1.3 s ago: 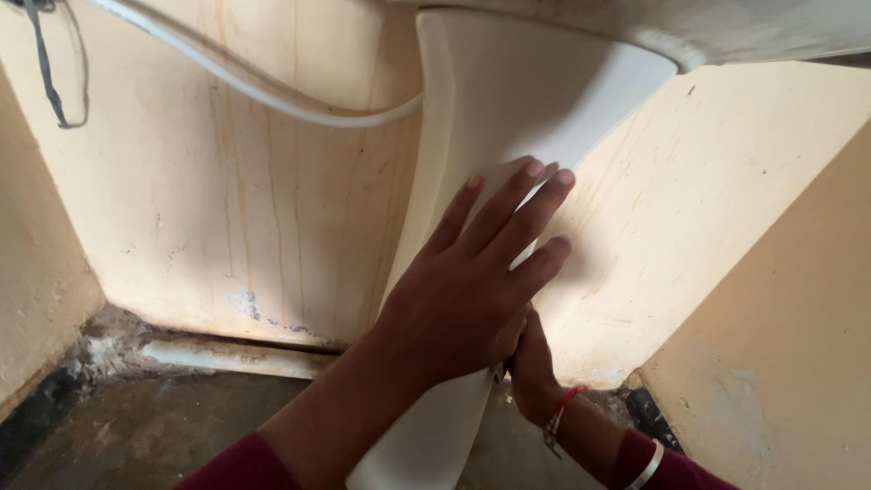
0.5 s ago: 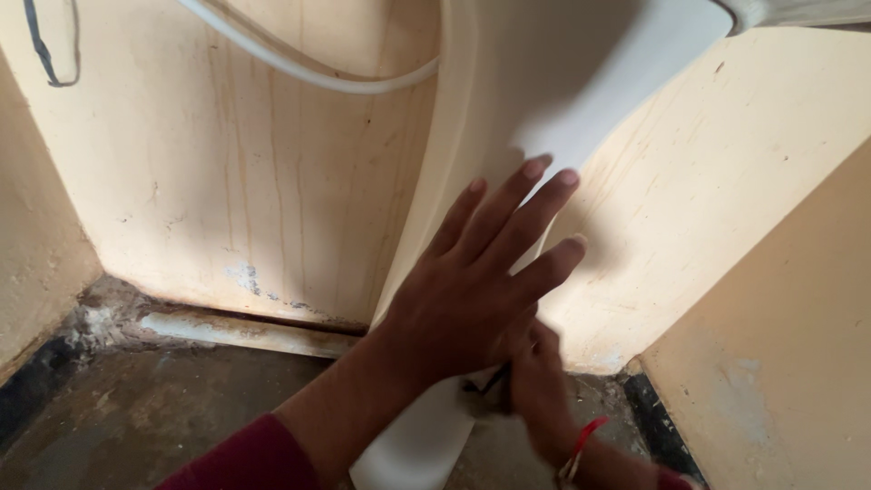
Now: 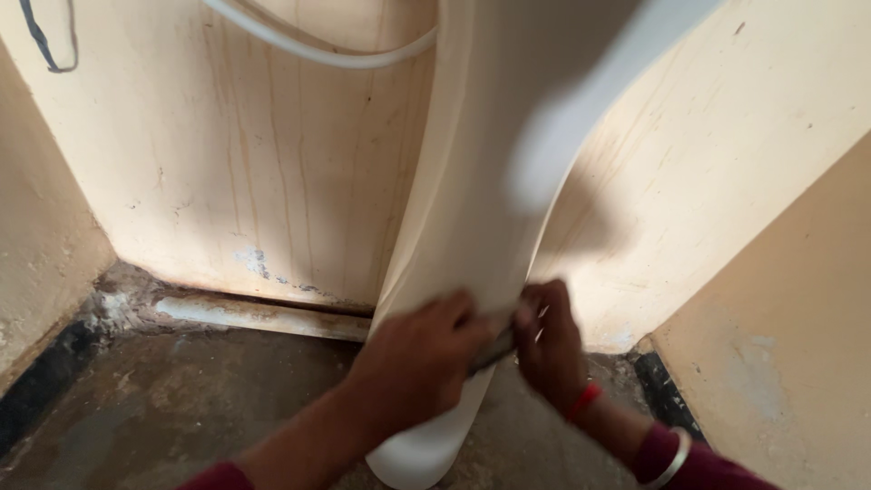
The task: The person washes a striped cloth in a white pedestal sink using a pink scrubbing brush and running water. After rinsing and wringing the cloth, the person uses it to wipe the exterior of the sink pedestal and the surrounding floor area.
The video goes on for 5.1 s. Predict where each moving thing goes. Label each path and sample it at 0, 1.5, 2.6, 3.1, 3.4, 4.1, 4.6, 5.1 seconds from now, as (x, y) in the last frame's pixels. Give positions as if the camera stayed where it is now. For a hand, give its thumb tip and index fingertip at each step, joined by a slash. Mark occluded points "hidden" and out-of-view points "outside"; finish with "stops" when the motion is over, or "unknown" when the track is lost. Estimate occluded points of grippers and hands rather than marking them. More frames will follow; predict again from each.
grey striped cloth: (495, 342) (538, 338) (485, 427) (492, 449) (484, 403) (481, 406) (447, 481) (425, 312)
left hand: (462, 364)/(478, 344) (507, 394)/(502, 395) (448, 466)/(446, 456) (442, 471)/(442, 460) (445, 473)/(442, 462) (458, 484)/(451, 474) outside (467, 337)/(368, 282)
right hand: (519, 307)/(526, 297) (558, 311)/(526, 297) (515, 383)/(495, 355) (524, 406)/(511, 383) (525, 370)/(521, 337) (511, 374)/(512, 337) (476, 435)/(469, 438) (474, 342)/(477, 321)

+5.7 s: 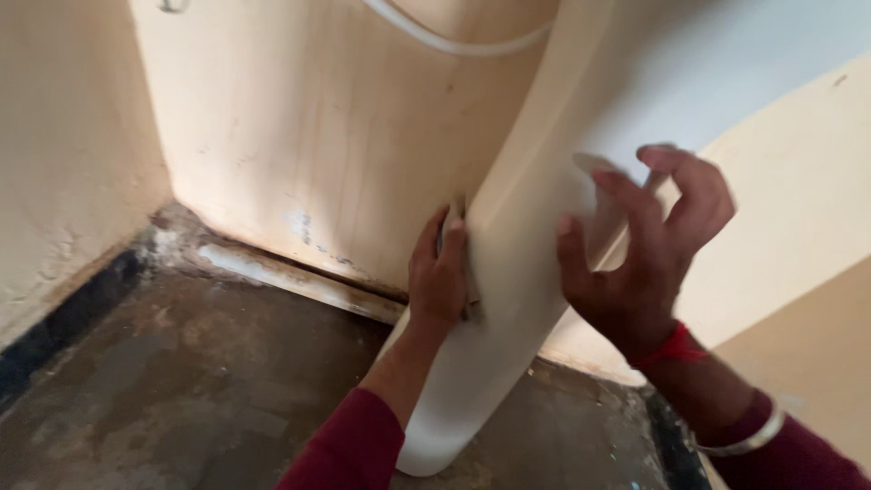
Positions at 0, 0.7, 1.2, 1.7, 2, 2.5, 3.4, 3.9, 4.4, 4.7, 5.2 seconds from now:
grey striped cloth: (464, 259) (540, 160) (438, 343) (438, 343) (431, 379) (431, 393) (437, 354) (427, 339) (447, 402) (450, 422) (535, 302)
left hand: (455, 224)/(452, 208) (524, 136)/(505, 112) (430, 313)/(425, 301) (422, 324)/(417, 310) (413, 359)/(404, 354) (414, 374)/(401, 365) (426, 332)/(411, 312) (414, 309)/(410, 296) (428, 381)/(414, 386) (423, 404)/(411, 407) (504, 297)/(472, 269)
right hand: (563, 220)/(595, 182) (569, 247)/(586, 188) (574, 237)/(594, 176) (566, 239)/(580, 190) (566, 234)/(585, 171) (568, 235)/(587, 172) (558, 232)/(576, 170) (554, 230)/(574, 168) (538, 248)/(559, 188) (493, 426)/(478, 378) (568, 323)/(579, 290)

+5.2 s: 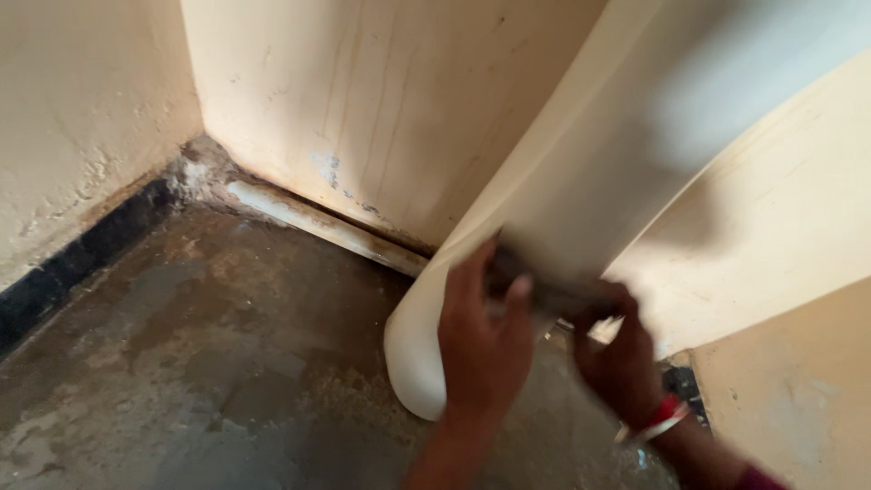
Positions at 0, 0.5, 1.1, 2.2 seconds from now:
grey striped cloth: (547, 290) (538, 332) (591, 263) outside
left hand: (517, 281)/(488, 244) (506, 336)/(496, 318) (547, 277)/(547, 235) outside
right hand: (576, 317)/(596, 285) (575, 346)/(577, 321) (578, 308)/(628, 258) outside

